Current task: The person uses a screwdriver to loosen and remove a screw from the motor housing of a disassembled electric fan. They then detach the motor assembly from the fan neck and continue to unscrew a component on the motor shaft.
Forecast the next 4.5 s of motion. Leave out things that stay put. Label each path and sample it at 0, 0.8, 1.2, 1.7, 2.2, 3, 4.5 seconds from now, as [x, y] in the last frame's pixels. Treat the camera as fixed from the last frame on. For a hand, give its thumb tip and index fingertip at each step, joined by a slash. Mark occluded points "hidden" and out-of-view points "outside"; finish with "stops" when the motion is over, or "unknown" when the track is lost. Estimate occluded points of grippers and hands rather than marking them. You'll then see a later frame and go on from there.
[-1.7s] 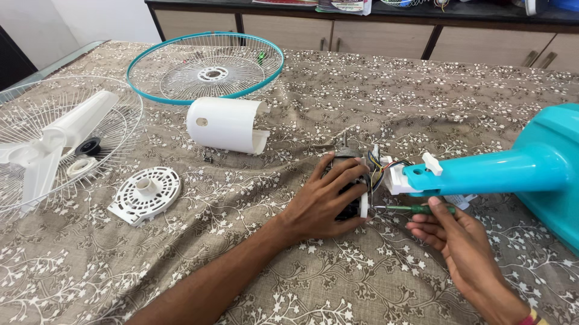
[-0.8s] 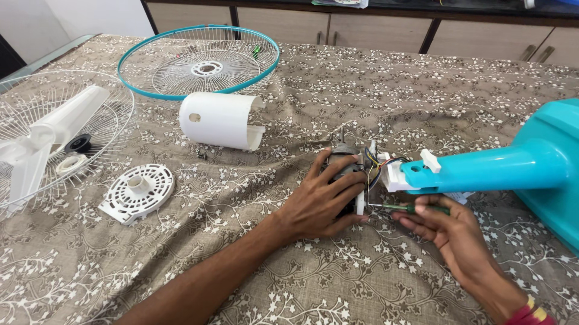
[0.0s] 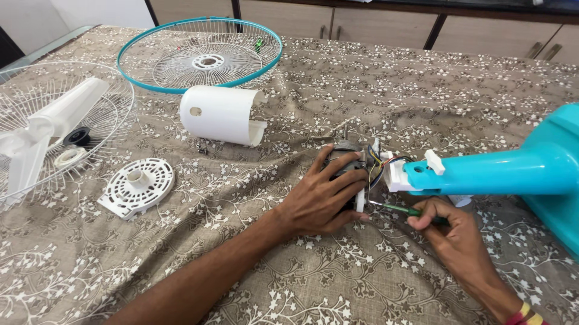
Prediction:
green-handled screwdriver: [409, 211] [412, 211] [411, 212] [411, 212] [409, 213] [408, 214] [397, 215]
right hand: [410, 222]/[417, 225] [413, 221]/[413, 207] [413, 216]/[416, 211] [419, 201]/[408, 200] [399, 221]/[400, 203] [397, 221]/[398, 209] [374, 213]/[377, 200]

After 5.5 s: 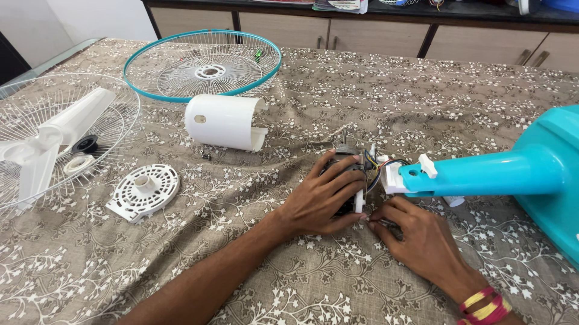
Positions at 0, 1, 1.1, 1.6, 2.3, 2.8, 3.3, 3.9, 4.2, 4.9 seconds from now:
green-handled screwdriver: [394, 227] [397, 226] [397, 227] [398, 229] [396, 217] [387, 217] [406, 208] [401, 210] [394, 207] hidden
turquoise fan base with neck: [535, 172] [535, 172] [535, 172] [535, 172] [535, 172] [535, 172] [535, 172] [535, 172] [535, 172] [549, 173]
left hand: [365, 220]/[362, 183] [365, 223]/[360, 184] [366, 220]/[360, 183] [365, 220]/[361, 182] [361, 217]/[362, 186] [362, 217]/[362, 186] [366, 215]/[361, 180] [368, 213]/[359, 176] [349, 169]/[318, 157] [362, 189]/[331, 175]
right hand: [374, 228]/[375, 218] [378, 226]/[377, 216] [374, 228]/[375, 217] [375, 229]/[376, 218] [370, 214]/[374, 205] [369, 209]/[370, 205] [390, 194]/[391, 195] [389, 205]/[392, 202] [389, 205]/[392, 189] [396, 206]/[380, 182]

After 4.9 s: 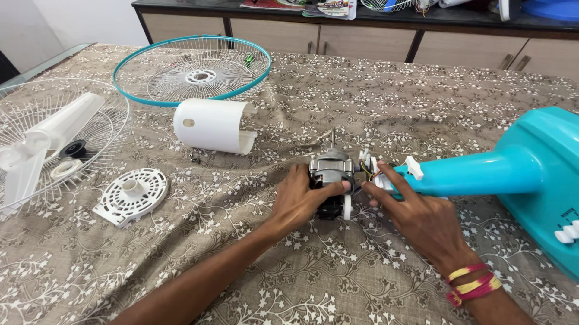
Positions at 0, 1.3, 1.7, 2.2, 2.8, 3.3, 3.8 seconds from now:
grey and black fan motor: [331, 181] [344, 181] [343, 191] [343, 189] [361, 164] [358, 168] [360, 169]
turquoise fan base with neck: [520, 172] [530, 171] [523, 171] [525, 171] [535, 174] stops
left hand: [347, 190]/[319, 177] [363, 191]/[314, 163] [349, 186]/[333, 192] [345, 177]/[341, 189] [359, 197]/[326, 153] [366, 189]/[343, 186] [369, 192]/[352, 180]
right hand: [381, 205]/[364, 183] [373, 208]/[373, 189] [394, 194]/[392, 182] [394, 196]/[397, 180] [416, 181]/[415, 166] [420, 187]/[416, 175] [427, 188]/[423, 185]

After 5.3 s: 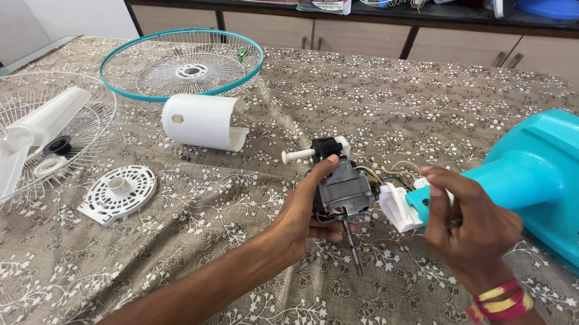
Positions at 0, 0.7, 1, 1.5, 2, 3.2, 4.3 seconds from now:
green-handled screwdriver: [455, 212] [452, 206] [452, 204] [449, 206] [443, 208] hidden hidden
grey and black fan motor: [340, 183] [331, 186] [335, 183] [332, 181] [327, 184] [316, 175] [312, 175]
turquoise fan base with neck: [528, 176] [522, 174] [527, 179] [525, 178] [518, 175] [513, 174] [506, 172]
left hand: [330, 164]/[340, 185] [320, 159]/[341, 188] [339, 170]/[340, 183] [337, 173]/[329, 176] [327, 164]/[338, 181] [315, 153]/[326, 178] [305, 150]/[322, 177]
right hand: [436, 184]/[438, 178] [437, 184]/[440, 183] [439, 184]/[440, 182] [432, 183]/[437, 184] [423, 184]/[431, 179] [389, 219]/[409, 163] [389, 215]/[412, 167]

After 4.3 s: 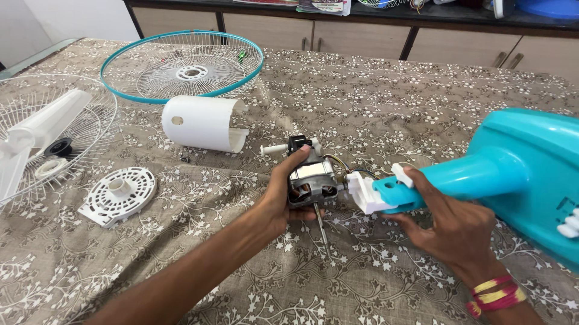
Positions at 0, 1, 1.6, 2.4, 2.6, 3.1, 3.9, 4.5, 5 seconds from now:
grey and black fan motor: [311, 176] [313, 171] [330, 176] [329, 214] [323, 207] [315, 203] [316, 199] stops
turquoise fan base with neck: [504, 172] [512, 183] [514, 180] [508, 170] [508, 169] [503, 172] [509, 179] [497, 178] [497, 178]
left hand: [304, 152]/[321, 178] [308, 155]/[318, 177] [337, 216]/[322, 155] [310, 220]/[338, 189] [312, 219]/[332, 179] [302, 219]/[320, 171] [298, 216]/[324, 170] [302, 215]/[325, 166] [285, 218]/[320, 157]
right hand: [389, 215]/[411, 167] [394, 222]/[416, 186] [406, 216]/[448, 172] [400, 220]/[427, 175] [397, 218]/[417, 179] [386, 219]/[403, 180] [383, 217]/[402, 184] [375, 228]/[394, 211] [346, 271]/[343, 255]

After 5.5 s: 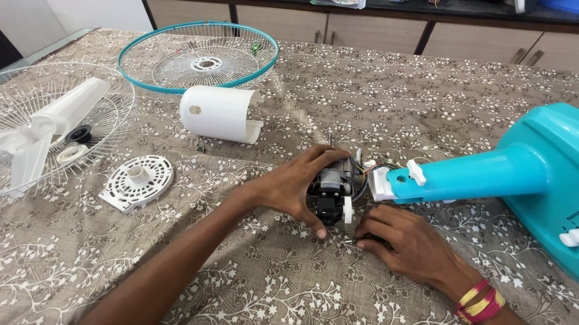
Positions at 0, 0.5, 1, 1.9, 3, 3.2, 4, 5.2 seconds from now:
grey and black fan motor: [331, 185] [325, 179] [325, 176] [321, 180] [321, 180] [321, 180] [321, 180] [342, 195]
turquoise fan base with neck: [523, 170] [523, 170] [523, 170] [523, 170] [523, 170] [523, 170] [523, 170] [469, 107]
small metal screw: hidden hidden hidden [385, 213] [199, 156] [199, 149] hidden hidden
left hand: [316, 244]/[345, 155] [315, 216]/[334, 148] [319, 212]/[327, 144] [375, 214]/[384, 207] [194, 158]/[195, 152] [193, 150]/[194, 143] [184, 117]/[181, 115] [334, 233]/[349, 166]
right hand: [360, 248]/[363, 237] [392, 213]/[390, 203] [386, 227]/[372, 218] [385, 218]/[395, 212] [354, 231]/[361, 225] [351, 232]/[361, 225] [352, 231]/[362, 224] [406, 184]/[396, 154]

